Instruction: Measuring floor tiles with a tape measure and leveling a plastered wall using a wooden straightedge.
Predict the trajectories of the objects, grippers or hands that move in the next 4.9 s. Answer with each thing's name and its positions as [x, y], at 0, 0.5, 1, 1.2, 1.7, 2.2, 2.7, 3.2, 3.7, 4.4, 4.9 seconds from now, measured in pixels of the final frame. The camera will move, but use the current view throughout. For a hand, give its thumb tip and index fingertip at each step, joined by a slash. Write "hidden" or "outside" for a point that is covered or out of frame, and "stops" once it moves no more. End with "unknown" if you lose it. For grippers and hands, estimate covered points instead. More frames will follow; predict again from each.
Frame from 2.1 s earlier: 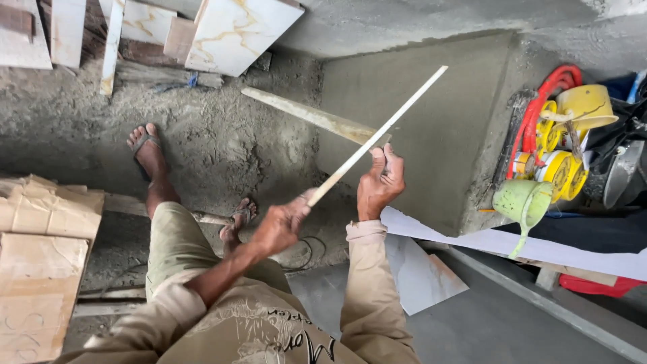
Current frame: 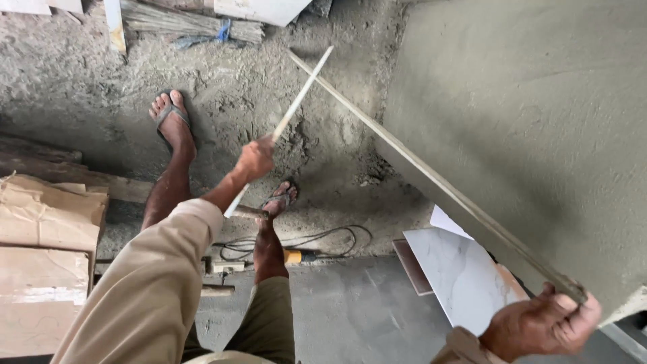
cement-stained wooden straightedge: [404, 152] [411, 154] [407, 149] [408, 145] [408, 166] [398, 166] [404, 203] [422, 222] [435, 288] [439, 315] [407, 281]
narrow white tile strip: [280, 129] [278, 156] [327, 210] [290, 177] [369, 239] [233, 127] [301, 196] [338, 230] [332, 261] outside outside
left hand: [254, 145]/[257, 139] [267, 178]/[270, 183] [288, 239]/[301, 239] [275, 216]/[284, 211] [293, 259]/[291, 259] [225, 140]/[219, 144] [275, 233]/[267, 237] [258, 273]/[268, 293] [275, 302]/[290, 317] outside outside
right hand: [573, 300]/[567, 287] [604, 309]/[614, 280] [628, 311]/[615, 276] [634, 315]/[610, 280] [605, 302]/[605, 289] [587, 346]/[565, 317] [564, 343]/[529, 325] [555, 356]/[519, 345] outside/[515, 360] outside outside/[556, 362]

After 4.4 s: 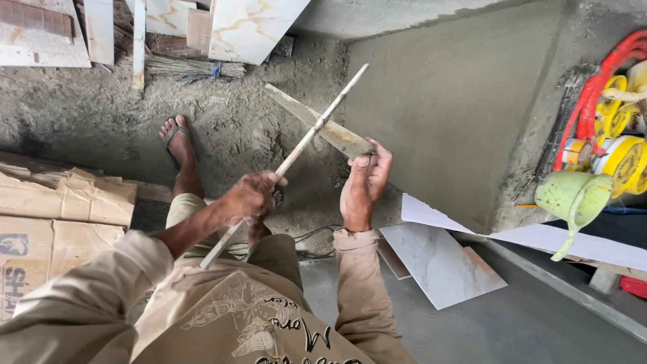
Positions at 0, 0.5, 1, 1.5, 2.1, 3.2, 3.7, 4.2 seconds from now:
cement-stained wooden straightedge: [318, 123] [312, 124] [315, 128] [318, 122] [343, 135] hidden hidden hidden
narrow white tile strip: [288, 164] [309, 183] [326, 193] [285, 175] [293, 149] [232, 113] [236, 117] [217, 117]
left hand: [285, 200]/[297, 202] [282, 195]/[292, 209] [290, 223]/[303, 227] [276, 185]/[272, 192] [257, 151]/[257, 136] [223, 115]/[221, 116] [223, 122]/[212, 114] [206, 127]/[203, 129]
right hand: [368, 158]/[376, 144] [367, 163]/[374, 151] [379, 170]/[382, 157] [396, 182]/[397, 163] [418, 191]/[421, 176] unknown

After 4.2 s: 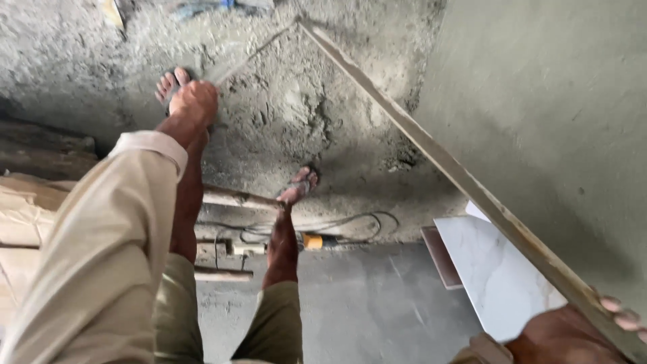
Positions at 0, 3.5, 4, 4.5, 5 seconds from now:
cement-stained wooden straightedge: hidden [465, 161] [532, 256] outside outside
narrow white tile strip: [222, 77] [371, 165] [458, 296] [422, 326] outside
left hand: [203, 94]/[200, 97] [330, 199]/[335, 204] [384, 331]/[357, 336] outside outside

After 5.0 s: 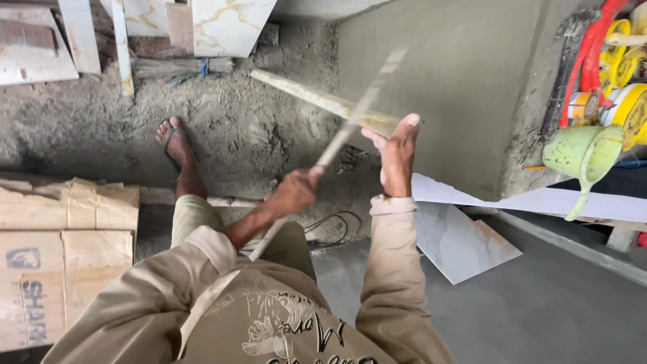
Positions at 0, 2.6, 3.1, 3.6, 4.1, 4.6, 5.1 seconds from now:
cement-stained wooden straightedge: [329, 102] hidden hidden outside outside outside outside
left hand: [318, 187]/[313, 203] outside outside outside outside outside outside

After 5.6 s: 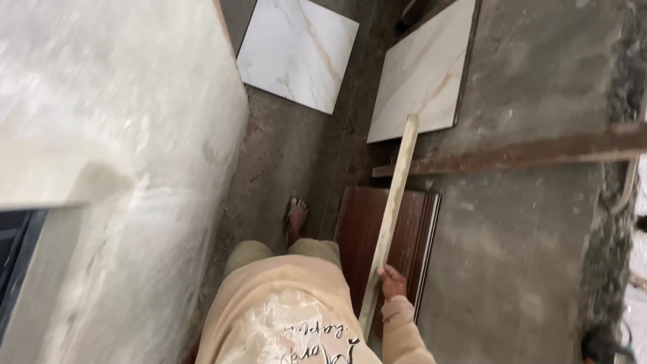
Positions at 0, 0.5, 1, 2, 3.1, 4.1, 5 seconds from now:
cement-stained wooden straightedge: [389, 220] [411, 112] [442, 60] outside [416, 36] [416, 43] [406, 24]
large white marble-patterned square tile: [298, 51] [298, 51] [298, 51] [298, 51] [299, 51] [308, 48] [317, 41]
left hand: [191, 330]/[192, 347] [250, 214]/[262, 243] [237, 103]/[239, 125] [276, 62]/[275, 62] [260, 40]/[255, 43] [267, 27]/[261, 35] [300, 4]/[295, 5]
right hand: [379, 270]/[385, 265] [408, 142]/[410, 140] [434, 88]/[436, 98] [464, 21]/[463, 35] [411, 67]/[417, 72] [401, 86]/[402, 93] [405, 29]/[406, 33]

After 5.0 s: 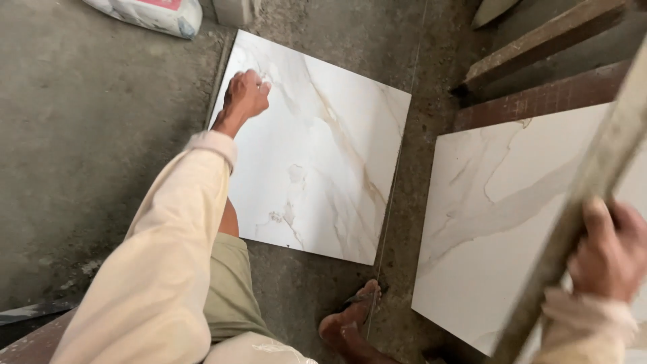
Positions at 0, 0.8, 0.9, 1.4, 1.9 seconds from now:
cement-stained wooden straightedge: [588, 197] [368, 134] [403, 137] [439, 158] [379, 158]
left hand: [267, 87]/[257, 88] [203, 146]/[198, 151] [212, 143]/[206, 145] [221, 135]/[200, 132] [242, 147]/[231, 146]
right hand: [587, 214]/[593, 229] [379, 124]/[380, 121] [406, 136]/[407, 133] [436, 167]/[436, 165] [379, 159]/[380, 158]

